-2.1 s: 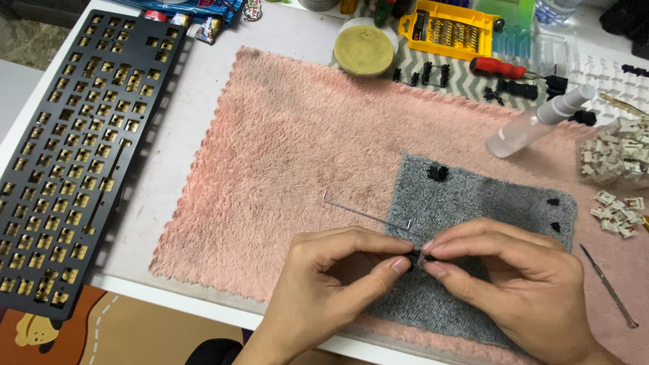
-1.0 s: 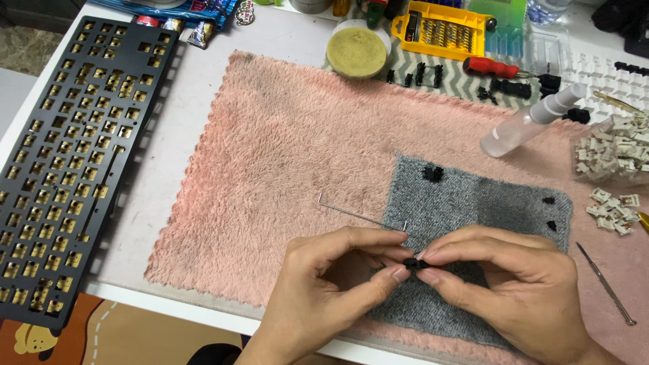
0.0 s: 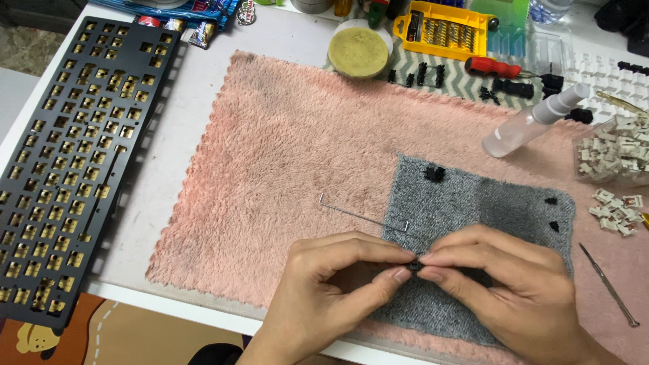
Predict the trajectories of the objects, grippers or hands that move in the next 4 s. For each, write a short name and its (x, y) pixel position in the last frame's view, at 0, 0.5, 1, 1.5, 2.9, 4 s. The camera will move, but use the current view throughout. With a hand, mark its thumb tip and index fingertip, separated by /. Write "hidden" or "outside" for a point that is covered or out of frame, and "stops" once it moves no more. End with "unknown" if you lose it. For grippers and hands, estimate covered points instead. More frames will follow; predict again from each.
left hand: (408, 275)/(411, 260) (405, 274)/(409, 254) (410, 277)/(412, 247) (404, 263)/(405, 253) (399, 263)/(402, 247) (398, 273)/(398, 234)
right hand: (424, 273)/(424, 261) (411, 287)/(412, 263) (418, 278)/(429, 240) (435, 249)/(431, 237) (445, 284)/(446, 266) (434, 285)/(426, 273)

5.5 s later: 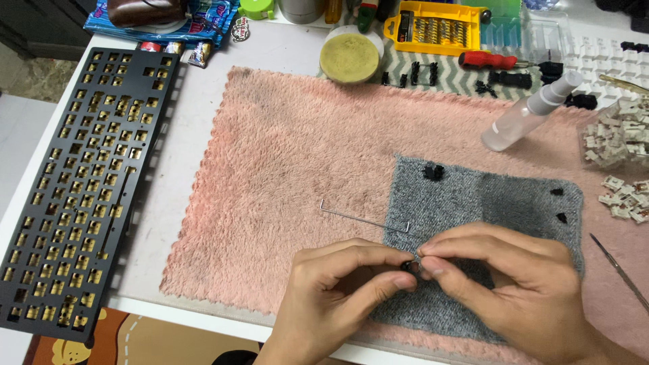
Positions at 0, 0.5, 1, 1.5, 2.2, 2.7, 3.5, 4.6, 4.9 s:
short stabilizer with black housings: (414, 266) (410, 252) (412, 253) (413, 258) (406, 264) (408, 270) (408, 266) (403, 271) (402, 272)
left hand: (410, 285)/(410, 263) (398, 269)/(402, 243) (407, 278)/(406, 251) (406, 275)/(404, 255) (411, 276)/(402, 265) (412, 280)/(400, 269) (416, 291)/(401, 270) (416, 281)/(404, 276) (410, 280)/(403, 277)
right hand: (428, 264)/(427, 255) (425, 275)/(421, 245) (429, 263)/(418, 242) (424, 271)/(422, 256) (421, 274)/(411, 260) (428, 279)/(413, 269) (428, 276)/(417, 262) (425, 281)/(413, 270) (421, 280)/(411, 271)

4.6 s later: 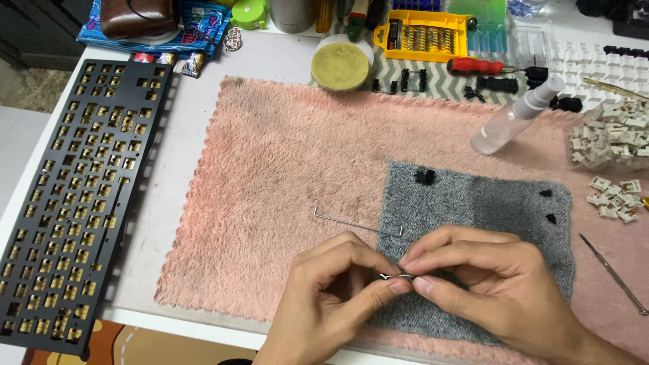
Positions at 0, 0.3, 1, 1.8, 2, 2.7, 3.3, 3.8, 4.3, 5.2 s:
short stabilizer with black housings: (396, 276) (394, 277) (393, 272) (392, 277) (396, 275) (400, 269) (402, 265) stops
left hand: (407, 285)/(396, 281) (401, 284)/(394, 282) (401, 280)/(392, 281) (403, 287)/(385, 283) (404, 299)/(391, 276) (401, 287)/(394, 268) (393, 279)/(393, 262) (395, 283)/(384, 238) (390, 284)/(380, 236) (387, 279)/(378, 232)
right hand: (417, 285)/(405, 274) (413, 284)/(403, 275) (408, 276)/(409, 270) (411, 294)/(403, 270) (417, 290)/(403, 264) (417, 285)/(411, 263) (424, 277)/(415, 263) (422, 279)/(419, 253) (422, 273)/(414, 247) (417, 281)/(414, 250)

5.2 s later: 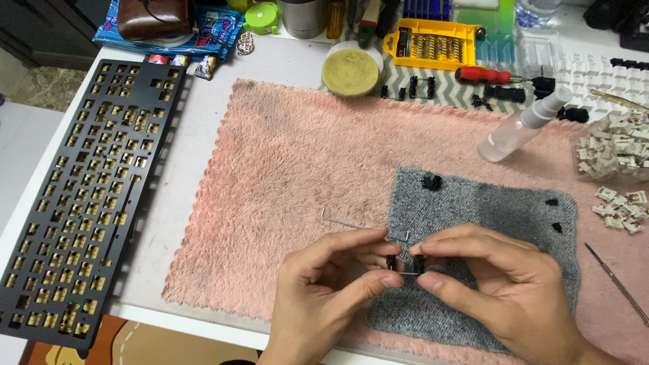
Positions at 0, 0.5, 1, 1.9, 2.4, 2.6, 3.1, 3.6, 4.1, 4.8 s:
short stabilizer with black housings: (405, 267) (404, 268) (398, 264) (412, 65) (396, 76) (394, 74) (389, 79) stops
black stabilizer housing: (427, 182) (427, 182) (427, 182) (427, 182) (427, 182) (427, 182) (427, 182) (428, 179) (429, 205) (432, 249)
small black stabilizer stem: (557, 227) (557, 227) (557, 227) (557, 227) (557, 227) (557, 227) hidden hidden hidden (452, 244)
left hand: (394, 281)/(385, 234) (394, 284)/(383, 234) (394, 280)/(380, 230) (393, 256)/(386, 233) (391, 258)/(389, 236) (386, 256)/(385, 238) (392, 241)/(393, 231) (442, 195)/(434, 164) (420, 194)/(421, 190) (433, 259)/(407, 201)
right hand: (423, 284)/(421, 253) (427, 284)/(423, 250) (411, 281)/(402, 253) (418, 71)/(412, 64) (404, 80)/(394, 75) (406, 71)/(397, 67) (533, 195)/(512, 171) (555, 234)/(551, 228) (541, 231)/(536, 225) (458, 245)/(449, 242)

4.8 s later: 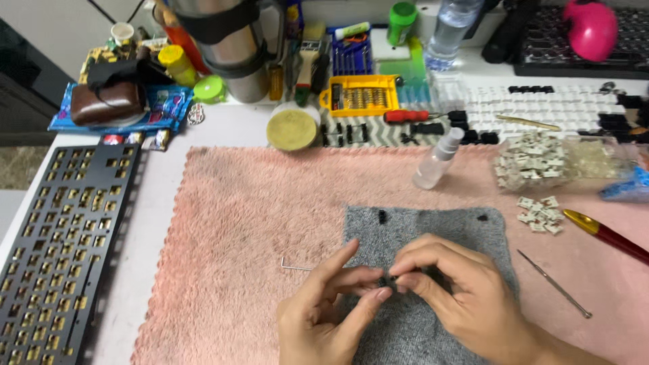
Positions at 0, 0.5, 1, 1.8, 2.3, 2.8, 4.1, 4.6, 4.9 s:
long bent metal stabilizer wire: (306, 269) (306, 269) (306, 269) (306, 269) (306, 269) (306, 269) (306, 269) (372, 221) (378, 246)
black stabilizer housing: (386, 282) (383, 288) (379, 282) (397, 292) (389, 290) (391, 290) hidden (330, 264) (339, 270)
small black stabilizer stem: (394, 278) (389, 281) (394, 284) (401, 291) (393, 288) hidden hidden hidden hidden
left hand: (386, 293)/(355, 243) (389, 297)/(352, 246) (379, 288)/(355, 255) (401, 300)/(386, 270) (396, 297)/(364, 257) (393, 301)/(365, 260) (373, 305)/(360, 293) (336, 279)/(319, 235) (343, 285)/(325, 234)
right hand: (401, 277)/(396, 275) (399, 282)/(391, 278) (405, 286)/(401, 291) (406, 285)/(411, 298) (402, 293)/(395, 293) (401, 287)/(393, 287) (327, 258)/(293, 243) (381, 245)/(369, 244) (392, 258)/(373, 258)

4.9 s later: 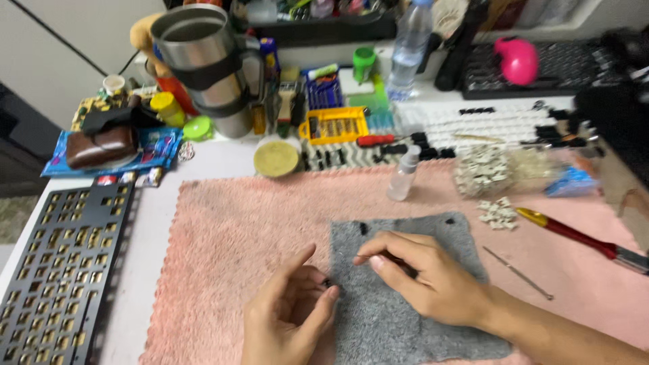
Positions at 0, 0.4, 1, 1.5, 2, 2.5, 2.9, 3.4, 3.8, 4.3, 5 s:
long bent metal stabilizer wire: (363, 260) (351, 284) (348, 297) (351, 297) (353, 298) (349, 297) (349, 293) (356, 290) (379, 270) (364, 276) (364, 276)
black stabilizer housing: (329, 283) (333, 285) (329, 288) (332, 294) (334, 298) (334, 301) (335, 299) (339, 300) (349, 299) (349, 301) (348, 295)
black stabilizer housing: (363, 228) (363, 228) (363, 228) (363, 228) (363, 228) (363, 228) (363, 228) (363, 228) (363, 228) (364, 245) hidden
left hand: (333, 294)/(313, 249) (338, 296)/(310, 248) (336, 301)/(305, 253) (335, 305)/(297, 254) (343, 314)/(293, 253) (347, 310)/(337, 297) (348, 313)/(340, 298) (351, 313)/(344, 298) (361, 307)/(355, 294) (345, 293)/(340, 273) (345, 296)/(347, 287)
right hand: (372, 261)/(357, 264) (366, 288)/(350, 285) (364, 300)/(348, 297) (371, 300)/(355, 290) (384, 295)/(361, 288) (371, 300)/(361, 293) (368, 299)/(361, 294) (361, 296)/(359, 295) (376, 249)/(369, 236) (363, 253)/(357, 242) (369, 280)/(363, 266)

